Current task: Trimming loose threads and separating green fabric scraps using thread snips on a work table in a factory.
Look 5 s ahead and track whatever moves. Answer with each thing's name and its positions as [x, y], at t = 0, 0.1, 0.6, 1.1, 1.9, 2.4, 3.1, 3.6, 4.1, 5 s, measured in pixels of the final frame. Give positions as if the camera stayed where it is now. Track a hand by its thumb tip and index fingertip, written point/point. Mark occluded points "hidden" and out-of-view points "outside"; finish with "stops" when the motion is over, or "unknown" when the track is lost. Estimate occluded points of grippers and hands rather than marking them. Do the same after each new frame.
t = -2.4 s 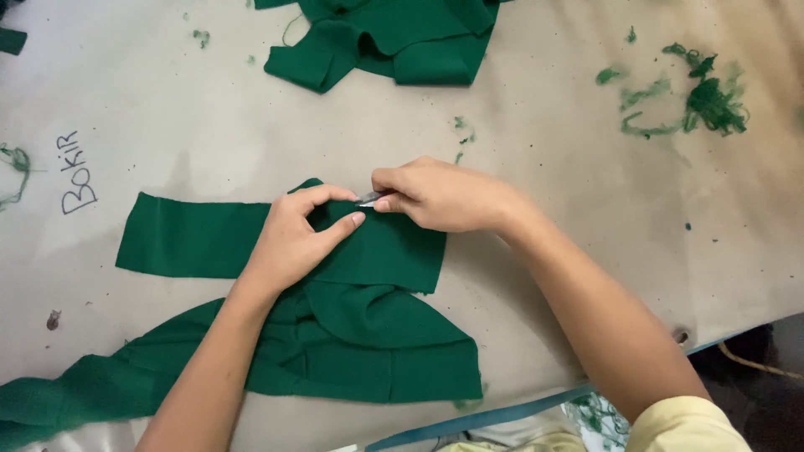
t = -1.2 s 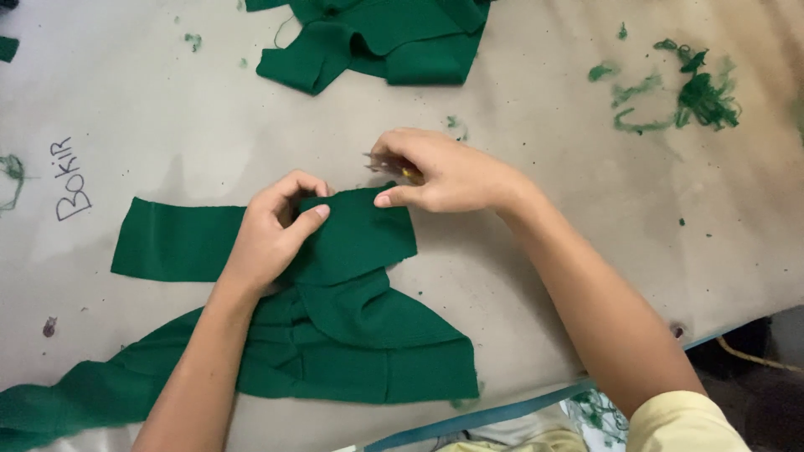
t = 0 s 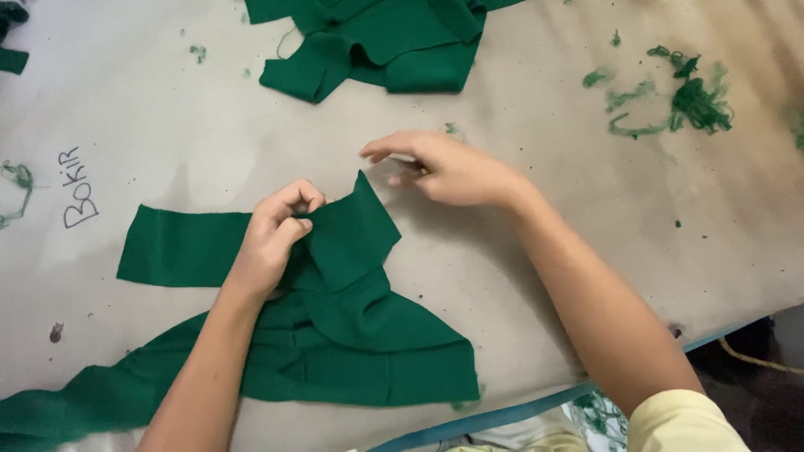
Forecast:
thread snips: [410, 164] [402, 176] [392, 170] [393, 168] [377, 196] [369, 204] [368, 203] [369, 204] [380, 195] [388, 239]
left hand: [306, 222]/[311, 221] [306, 226]/[311, 223] [339, 215]/[327, 195] [352, 213]/[351, 201] [346, 208]/[351, 206] [352, 214]/[355, 209] [350, 214]/[353, 209] [349, 213]/[351, 215] [350, 211]/[352, 213] [361, 230]/[369, 235]
right hand: [394, 180]/[364, 158] [379, 193]/[345, 170] [360, 195]/[353, 194] [359, 181]/[354, 183] [383, 204]/[395, 222] [370, 208]/[379, 228] [369, 201]/[380, 226] [372, 204]/[381, 229] [379, 204]/[389, 210] [390, 243]/[387, 245]

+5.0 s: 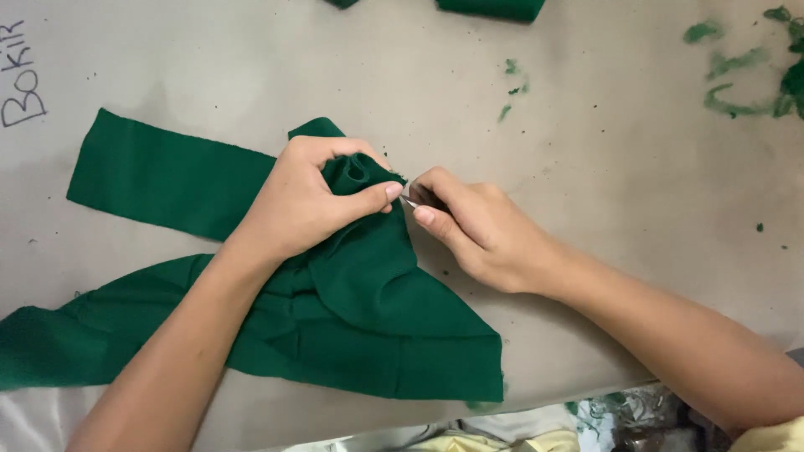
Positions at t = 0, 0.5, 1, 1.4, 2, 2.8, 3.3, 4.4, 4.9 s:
thread snips: [418, 201] [421, 196] [421, 195] [418, 197] [419, 197] [421, 191] [415, 196] [602, 81] [558, 50]
large green fabric panel: [320, 320] [322, 318] [322, 319] [322, 320] [323, 320] [323, 320] [321, 320] [311, 312] [311, 294]
green fabric strip: [207, 182] [212, 182] [213, 181] [214, 182] [215, 184] [218, 184] [215, 184] [173, 191] [276, 135]
left hand: [391, 186]/[402, 193] [390, 198]/[399, 203] [395, 196]/[405, 202] [395, 196]/[404, 199] [397, 200]/[406, 204] [398, 199]/[408, 204] [399, 204]/[403, 209] [356, 193]/[339, 151] [189, 66]/[267, 59]
right hand: [422, 206]/[414, 208] [425, 200]/[417, 212] [427, 200]/[415, 206] [425, 200]/[414, 214] [424, 204]/[416, 213] [427, 196]/[419, 208] [425, 199]/[417, 215] [557, 68]/[537, 87] [546, 50]/[560, 66]

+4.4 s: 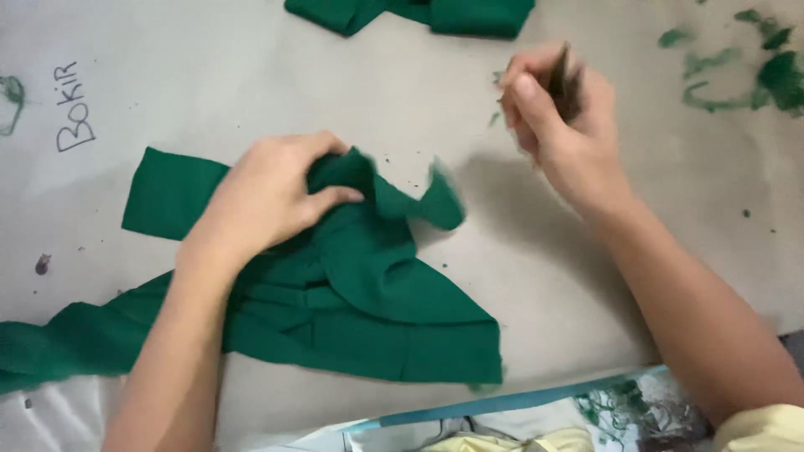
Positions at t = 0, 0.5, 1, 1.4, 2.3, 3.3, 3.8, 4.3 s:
thread snips: [562, 85] [533, 62] [561, 28] [476, 106] [447, 175] [444, 187] [460, 158] [484, 125]
large green fabric panel: [320, 308] [321, 291] [321, 291] [305, 289] [279, 246] [299, 239] [353, 265] [362, 257]
green fabric strip: [201, 197] [286, 143] hidden hidden hidden hidden hidden hidden
left hand: [357, 196]/[342, 160] [217, 90]/[277, 82] outside [345, 175]/[283, 144] [164, 95]/[170, 72] [185, 99]/[193, 114] [393, 168]/[382, 166] [382, 195]/[382, 182]
right hand: [520, 76]/[509, 94] [523, 63]/[537, 76] [558, 37]/[558, 51] [470, 112]/[488, 122] [430, 194]/[407, 167] [424, 242]/[432, 169] [427, 166]/[422, 123] [453, 126]/[438, 137]

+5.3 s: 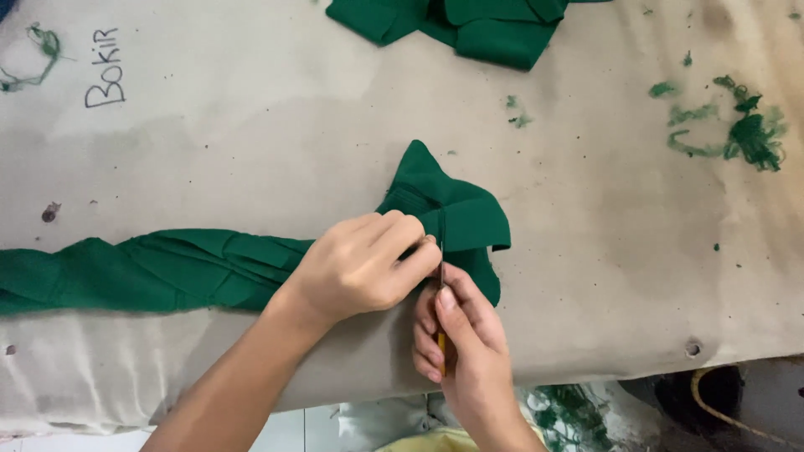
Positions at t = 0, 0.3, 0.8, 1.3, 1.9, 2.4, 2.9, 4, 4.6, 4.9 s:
thread snips: [442, 286] [439, 292] [440, 295] [441, 292] [440, 298] [468, 275] hidden [456, 127] [520, 78] [405, 320]
large green fabric panel: [283, 266] [278, 268] [279, 270] [276, 274] [271, 279] [347, 241] [123, 290] [382, 243] [339, 203] [328, 201]
left hand: [416, 231]/[396, 267] [413, 231]/[396, 270] [411, 232]/[395, 273] [427, 239]/[397, 275] [420, 242]/[395, 271] [336, 130]/[334, 141] unknown
right hand: [440, 292]/[420, 271] [441, 289]/[415, 278] [441, 294]/[415, 286] [444, 287]/[422, 292] [444, 299]/[426, 305] [442, 293]/[477, 258] outside [445, 144]/[453, 104] [488, 98]/[521, 68] [407, 365]/[412, 297]

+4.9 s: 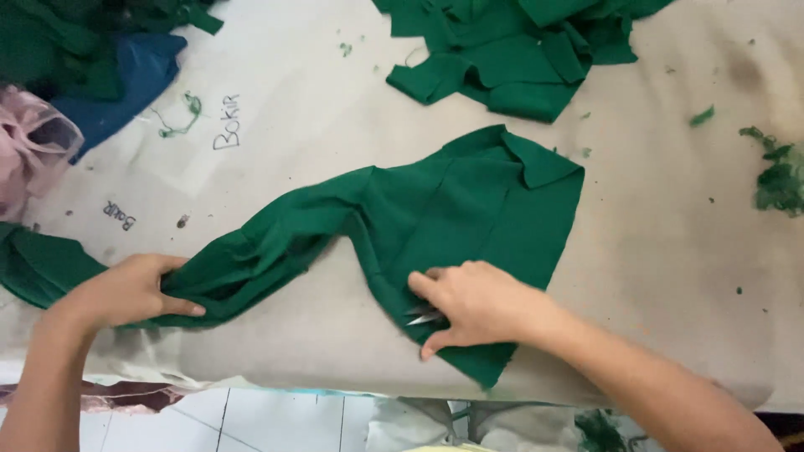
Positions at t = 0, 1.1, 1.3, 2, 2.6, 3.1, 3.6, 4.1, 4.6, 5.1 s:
thread snips: [427, 315] [520, 201] [518, 201] [522, 200] [521, 199] [521, 200] [514, 196] [539, 163] [503, 191] [523, 183]
large green fabric panel: [377, 220] [362, 251] [363, 253] [372, 247] [377, 251] [382, 255] [380, 253] [378, 251] [349, 234] [381, 215]
left hand: [198, 304]/[199, 288] [180, 341]/[160, 384] [204, 379]/[148, 431] [117, 319]/[106, 334] unknown
right hand: [426, 352]/[435, 298] [502, 223]/[513, 221] [501, 223]/[512, 223] [502, 217]/[515, 220] [500, 212]/[516, 219] [502, 214]/[516, 217] [504, 207]/[515, 193] [522, 176]/[531, 134] [493, 222]/[494, 155] [514, 220]/[526, 140]

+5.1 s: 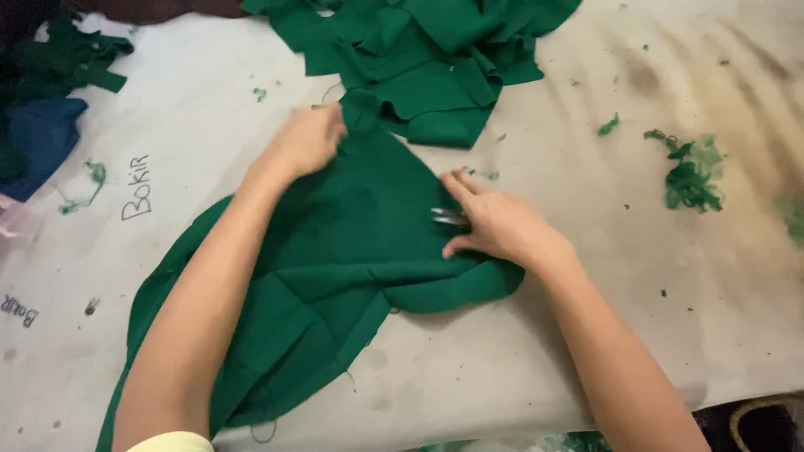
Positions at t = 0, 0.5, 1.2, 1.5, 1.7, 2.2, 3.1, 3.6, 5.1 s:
thread snips: [451, 217] [483, 181] [444, 189] [474, 167] [550, 130] [556, 137] [513, 329] [506, 316] [502, 312]
large green fabric panel: [314, 270] [330, 268] [326, 253] [339, 254] [314, 228] [302, 235] stops
left hand: [340, 126]/[331, 128] [310, 202]/[294, 181] [339, 133]/[313, 106] [389, 146]/[371, 109] [498, 275]/[518, 215] [509, 272]/[520, 247] [513, 262]/[512, 239] stops
right hand: [448, 256]/[448, 175] [476, 215]/[503, 158] [446, 201]/[448, 182] [462, 164]/[459, 160] [536, 126]/[534, 130] [532, 146]/[543, 140] [514, 306]/[493, 336] [508, 300]/[493, 325] [505, 294]/[488, 317]

